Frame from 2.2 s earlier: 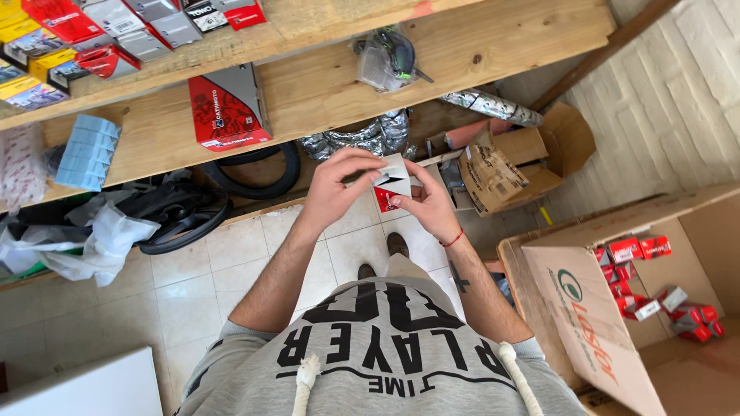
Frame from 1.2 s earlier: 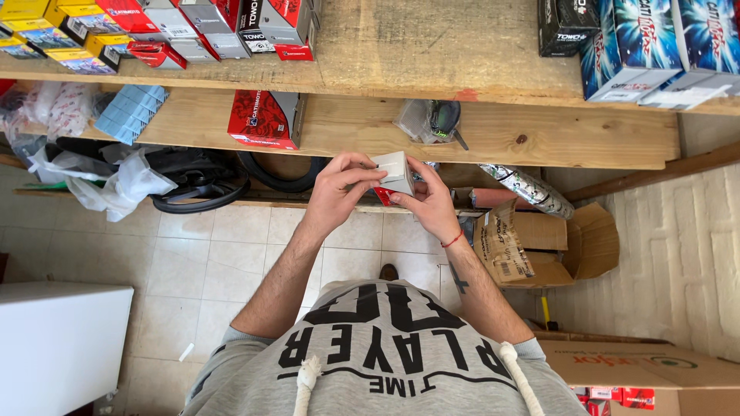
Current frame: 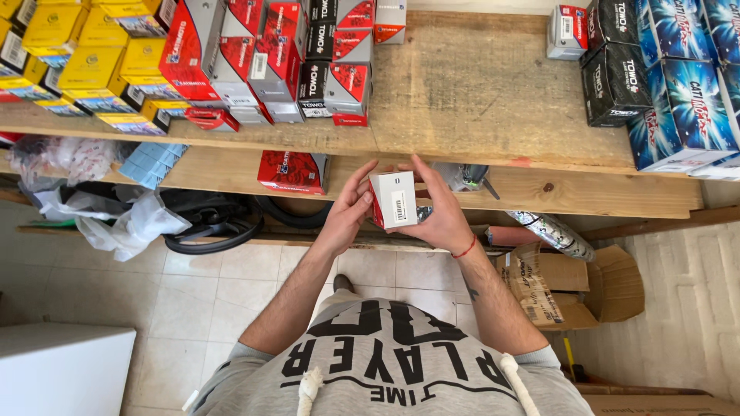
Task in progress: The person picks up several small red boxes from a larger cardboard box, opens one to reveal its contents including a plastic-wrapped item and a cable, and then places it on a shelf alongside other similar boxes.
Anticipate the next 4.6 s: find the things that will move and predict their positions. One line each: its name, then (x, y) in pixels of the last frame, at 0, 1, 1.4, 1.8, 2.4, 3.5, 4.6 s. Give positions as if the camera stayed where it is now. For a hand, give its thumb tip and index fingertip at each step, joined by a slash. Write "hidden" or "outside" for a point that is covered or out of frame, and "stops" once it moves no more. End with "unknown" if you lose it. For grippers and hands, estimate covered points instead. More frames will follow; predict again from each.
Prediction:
small red and grey box with white barcode label: (393, 200) (403, 60) (396, 61) (397, 57) (397, 57) hidden hidden
left hand: (371, 193)/(374, 163) (319, 259)/(320, 261) (334, 245)/(335, 247) (323, 251)/(324, 252) (327, 266)/(327, 268) outside outside
right hand: (385, 230)/(412, 154) (391, 84)/(420, 22) (387, 76)/(419, 11) (411, 92)/(413, 64) (388, 394)/(390, 396) outside outside

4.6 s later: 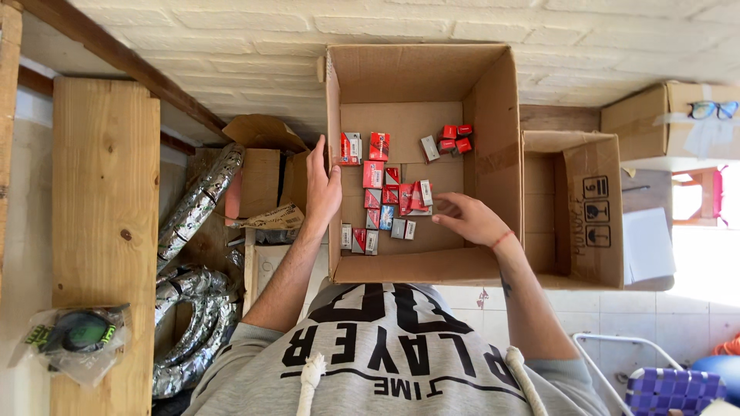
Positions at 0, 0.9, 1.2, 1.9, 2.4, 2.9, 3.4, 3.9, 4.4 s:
red and grey Catimoto box with flip lid: (350, 148) (350, 148) (352, 133) (399, 162) (418, 196) (425, 202) (420, 192) (419, 180) (416, 173)
left hand: (335, 169)/(322, 135) (328, 173)/(320, 134) (332, 174)/(323, 136) (397, 188)/(381, 143) (410, 229)/(406, 181) (412, 229)/(418, 185) (413, 207)/(420, 175) (420, 206)/(421, 194) (413, 198)/(419, 197)
right hand: (433, 219)/(434, 200) (353, 171)/(349, 131) (358, 157)/(360, 113) (391, 207)/(438, 137) (420, 221)/(428, 160) (427, 222)/(433, 170) (424, 214)/(433, 157) (418, 201)/(433, 149) (418, 201)/(434, 147)

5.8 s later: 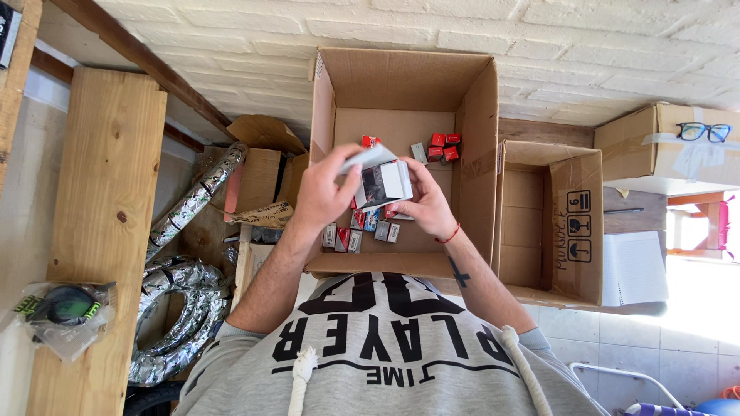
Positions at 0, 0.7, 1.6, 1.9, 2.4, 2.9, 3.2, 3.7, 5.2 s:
red and grey Catimoto box with flip lid: (383, 181) (383, 175) (395, 175) (389, 171) (389, 167) (392, 167) (391, 168) (399, 166) (393, 172)
dark part wrapped in clear plastic: (375, 184) (383, 176) (393, 178) (386, 174) (389, 173) (389, 169) (389, 172) (364, 151) (392, 181)
left hand: (356, 172)/(366, 157) (367, 198)/(369, 151) (359, 172)/(365, 144) (349, 160)/(358, 138) (391, 181)/(394, 159) (382, 172)/(386, 159) (379, 172)/(397, 149) (354, 162)/(354, 139) (389, 184)/(395, 173)
right hand: (391, 205)/(400, 157) (395, 199)/(414, 139) (433, 184)/(419, 144) (414, 190)/(417, 148) (402, 190)/(405, 151) (399, 189)/(400, 151) (399, 188)/(401, 151) (412, 183)/(417, 146) (398, 195)/(399, 154)

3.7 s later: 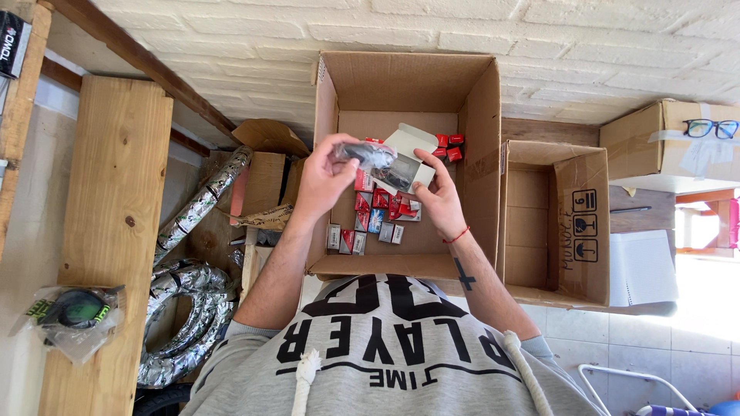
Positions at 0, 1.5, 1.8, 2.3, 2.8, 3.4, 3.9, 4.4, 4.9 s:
red and grey Catimoto box with flip lid: (401, 168) (395, 174) (393, 172) (393, 173) (392, 181) (400, 182) (395, 177) (401, 168) (393, 176)
dark part wrapped in clear plastic: (365, 154) (395, 183) (397, 182) (392, 177) (393, 186) hidden hidden hidden hidden
left hand: (356, 165)/(356, 142) (391, 186)/(397, 175) (396, 179)/(397, 175) (361, 160)/(359, 147) (381, 185)/(377, 166) (381, 196)/(396, 174) (377, 192)/(394, 176) (379, 185)/(403, 167) (396, 190)/(404, 170)
right hand: (414, 185)/(418, 148) (401, 197)/(400, 156) (404, 191)/(408, 154) (415, 187)/(417, 147) (405, 182)/(409, 153) (409, 180)/(411, 160) (427, 167)/(413, 153) (415, 180)/(426, 140) (401, 182)/(410, 150)

